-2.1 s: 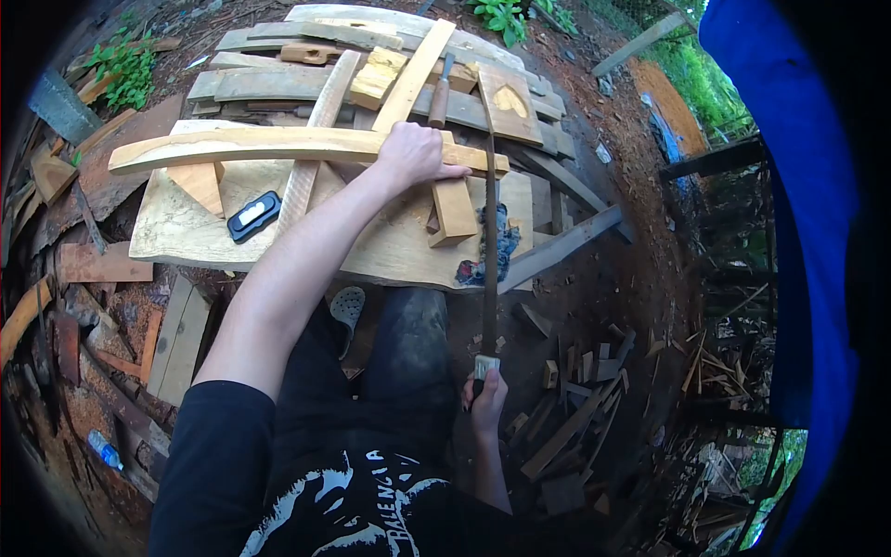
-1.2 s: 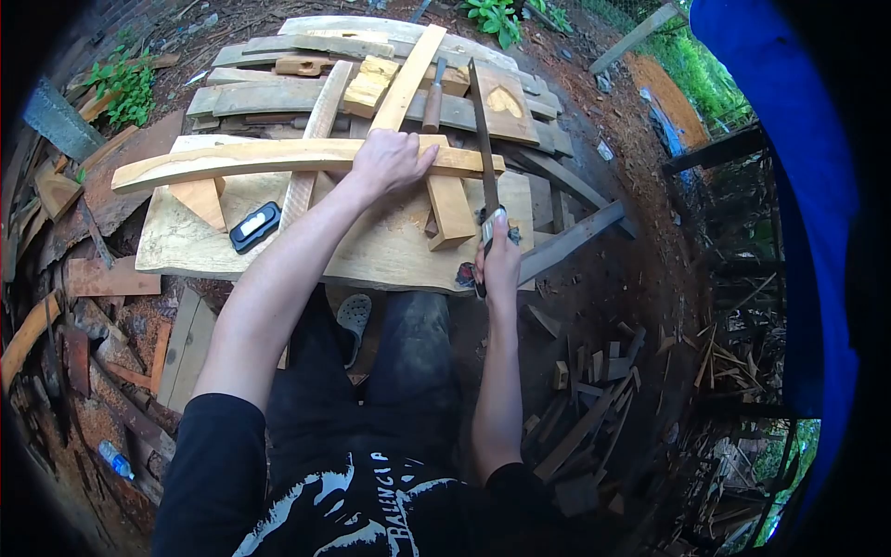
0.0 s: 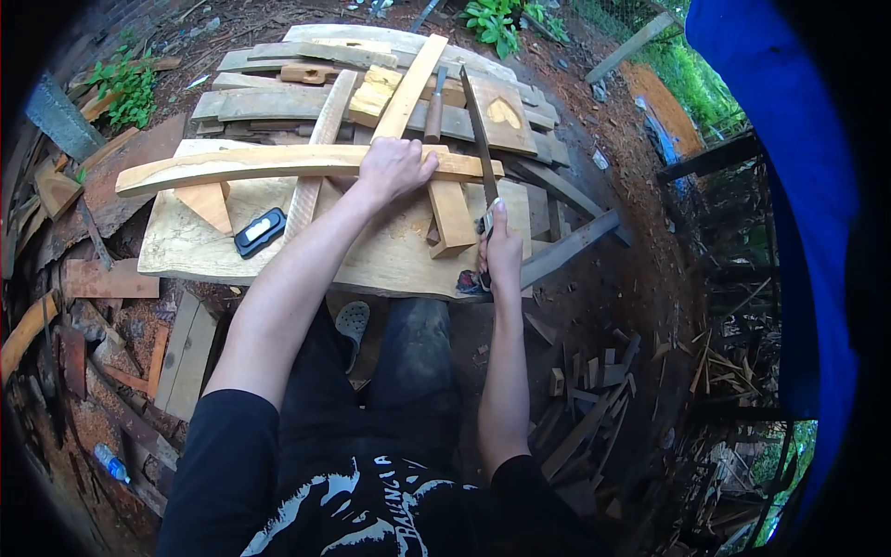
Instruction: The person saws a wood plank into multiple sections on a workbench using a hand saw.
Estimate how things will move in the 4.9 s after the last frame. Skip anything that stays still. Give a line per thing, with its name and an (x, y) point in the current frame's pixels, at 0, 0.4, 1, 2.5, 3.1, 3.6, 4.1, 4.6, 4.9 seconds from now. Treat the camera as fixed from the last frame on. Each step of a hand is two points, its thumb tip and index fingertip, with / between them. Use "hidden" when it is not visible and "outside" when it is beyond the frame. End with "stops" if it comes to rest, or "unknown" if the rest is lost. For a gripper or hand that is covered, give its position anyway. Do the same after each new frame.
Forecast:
hand saw: (486, 164) (489, 222) (492, 281) (491, 182) (493, 277) (490, 177) (490, 292) (489, 179) (489, 233)
left hand: (435, 152)/(409, 159) (434, 150)/(410, 160) (439, 167)/(408, 172) (456, 196)/(405, 176) stops
right hand: (499, 207)/(482, 243) (500, 298)/(477, 320) (495, 379)/(475, 392) (500, 233)/(480, 265) (501, 374)/(481, 390) (495, 224)/(475, 255) (494, 389)/(472, 400) (497, 224)/(477, 255) (491, 317)/(471, 335)

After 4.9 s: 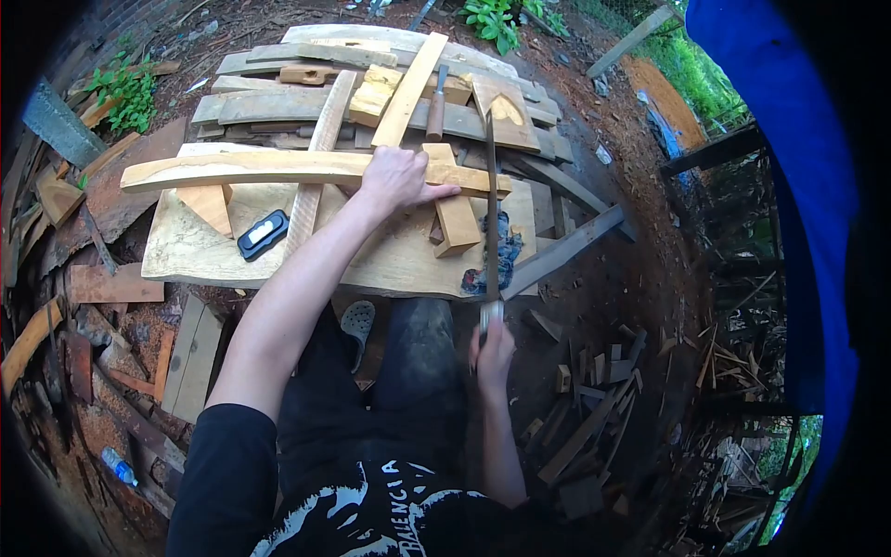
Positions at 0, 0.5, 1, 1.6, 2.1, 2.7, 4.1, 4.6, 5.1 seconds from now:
hand saw: (493, 231) (493, 274) (494, 280) (496, 178) (494, 263) (499, 206) (491, 294) (496, 188) (495, 282)
long curved wood plank: (315, 167) (323, 162) (341, 166) (341, 168) (348, 169) (347, 169) (352, 170) (348, 168) (321, 170)
right hand: (496, 316)/(477, 334) (501, 374)/(482, 392) (499, 384)/(483, 400) (494, 232)/(477, 249) (497, 366)/(485, 381) (495, 272)/(484, 290) (491, 380)/(486, 387) (492, 243)/(479, 263) (499, 381)/(484, 396)

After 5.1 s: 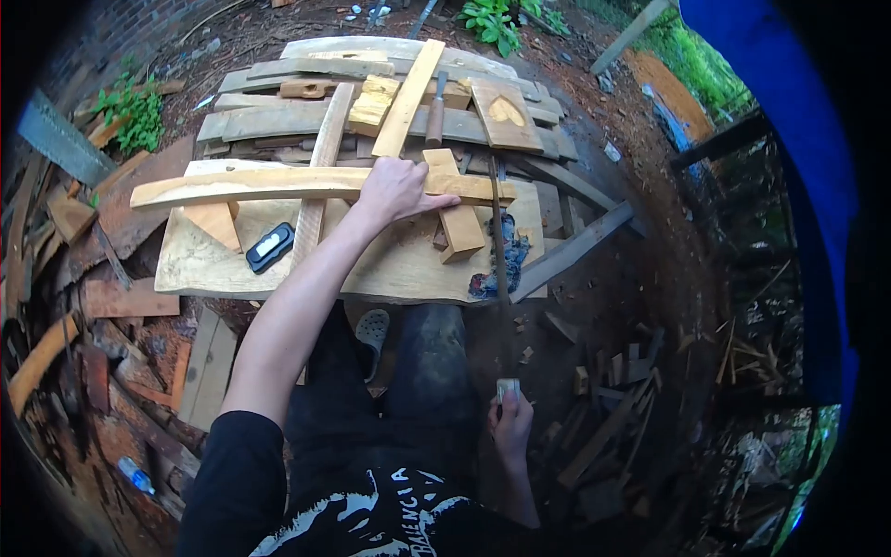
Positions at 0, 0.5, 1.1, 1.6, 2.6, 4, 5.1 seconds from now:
hand saw: (501, 285) (492, 188) (498, 250) (493, 218) (499, 267) (490, 179) (491, 182)
right hand: (509, 385)/(494, 401) (506, 234)/(488, 266) (504, 346)/(481, 361) (508, 294)/(488, 321) (508, 356)/(488, 375) (504, 224)/(486, 257) (504, 236)/(486, 268)

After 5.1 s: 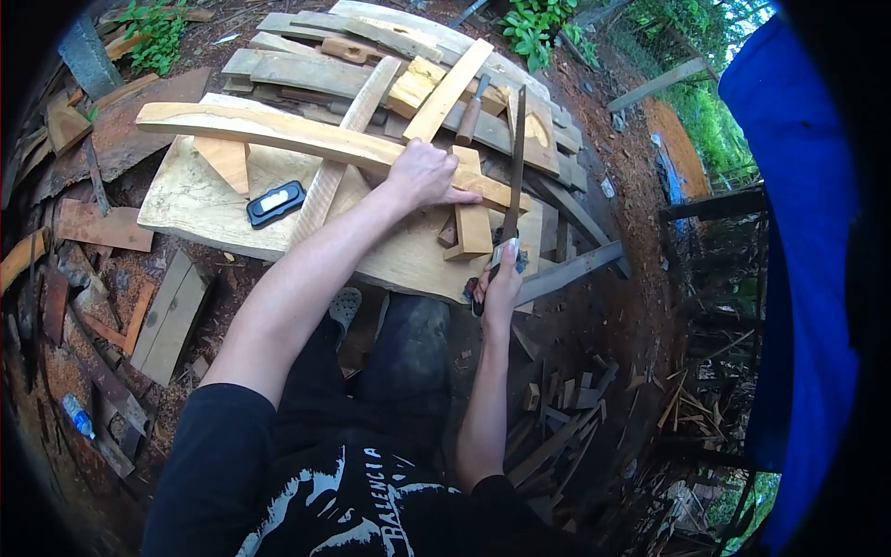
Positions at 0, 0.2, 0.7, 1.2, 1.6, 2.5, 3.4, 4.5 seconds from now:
hand saw: (515, 195) (507, 243) (507, 261) (511, 219) (502, 287) (515, 206) (515, 215) (515, 219)
left hand: (481, 201)/(435, 172) (480, 202)/(435, 172) (478, 203)/(434, 173) (481, 203)/(435, 173) (482, 198)/(436, 173) (481, 207)/(434, 176) (481, 224)/(435, 192) (483, 221)/(434, 190)
right hand: (515, 248)/(489, 274) (496, 327)/(471, 345) (498, 345)/(477, 365) (506, 280)/(483, 304) (490, 383)/(468, 395) (509, 254)/(488, 280) (509, 278)/(482, 296) (502, 286)/(479, 296)

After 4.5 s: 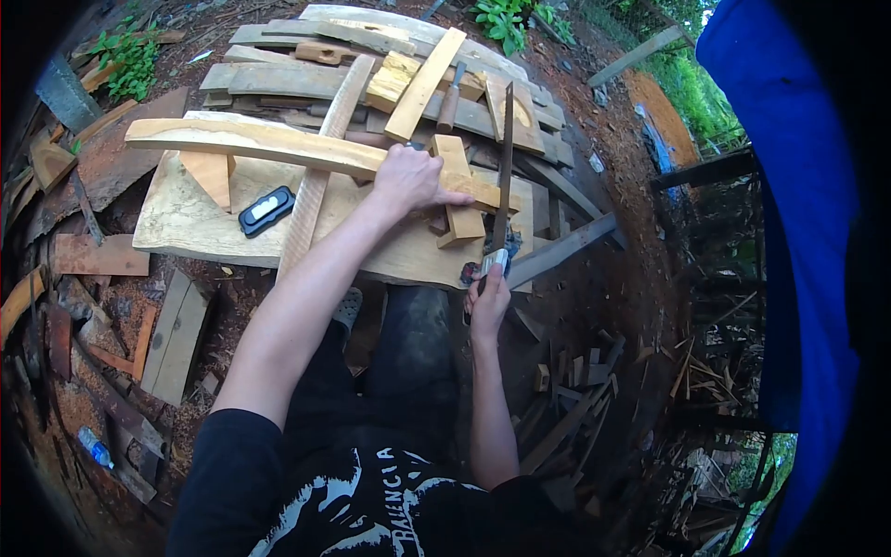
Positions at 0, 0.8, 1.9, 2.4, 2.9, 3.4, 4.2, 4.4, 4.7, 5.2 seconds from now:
hand saw: (504, 201) (507, 195) (505, 209) (494, 264) (504, 202) (496, 286) (505, 200) (495, 265) (498, 260) (502, 211)
left hand: (472, 205)/(420, 180) (470, 208)/(422, 180) (484, 206)/(458, 170) (485, 205)/(459, 169) (486, 206)/(455, 173) (484, 206)/(455, 174) (484, 206)/(458, 167) (484, 205)/(455, 170) (484, 207)/(456, 167) (483, 206)/(461, 161)
right hand: (498, 268)/(477, 281) (499, 250)/(478, 271) (504, 272)/(482, 295) (483, 353)/(467, 364) (501, 264)/(481, 285) (488, 381)/(470, 390) (501, 262)/(477, 281) (485, 354)/(466, 364) (493, 350)/(474, 363) (496, 281)/(474, 299)

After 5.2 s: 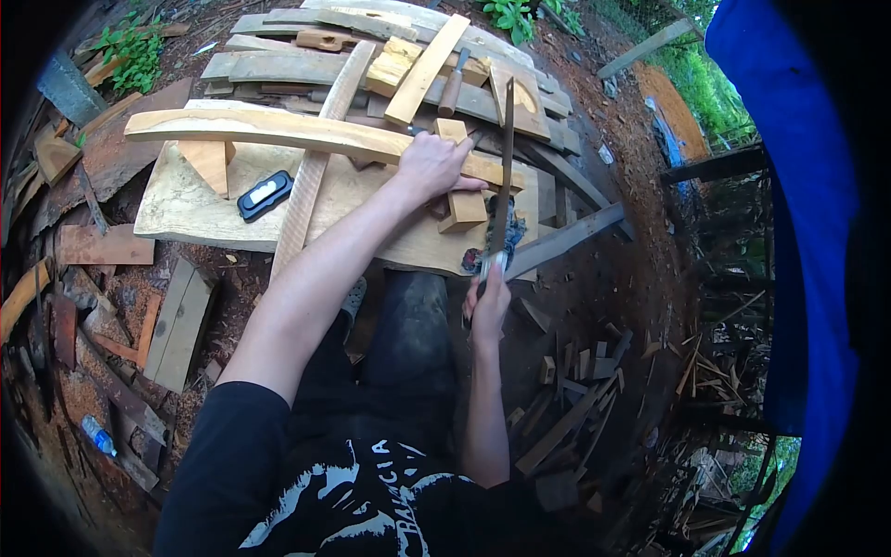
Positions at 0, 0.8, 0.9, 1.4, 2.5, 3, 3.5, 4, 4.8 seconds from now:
hand saw: (504, 195) (507, 168) (505, 186) (496, 256) (504, 192) (494, 248) (501, 232) (502, 209) (505, 172)
right hand: (498, 266)/(475, 285) (505, 224)/(480, 247) (499, 252)/(477, 272) (487, 351)/(469, 361) (497, 265)/(480, 287) (483, 344)/(462, 352) (497, 321)/(474, 336) (494, 290)/(474, 309) (503, 219)/(484, 248)

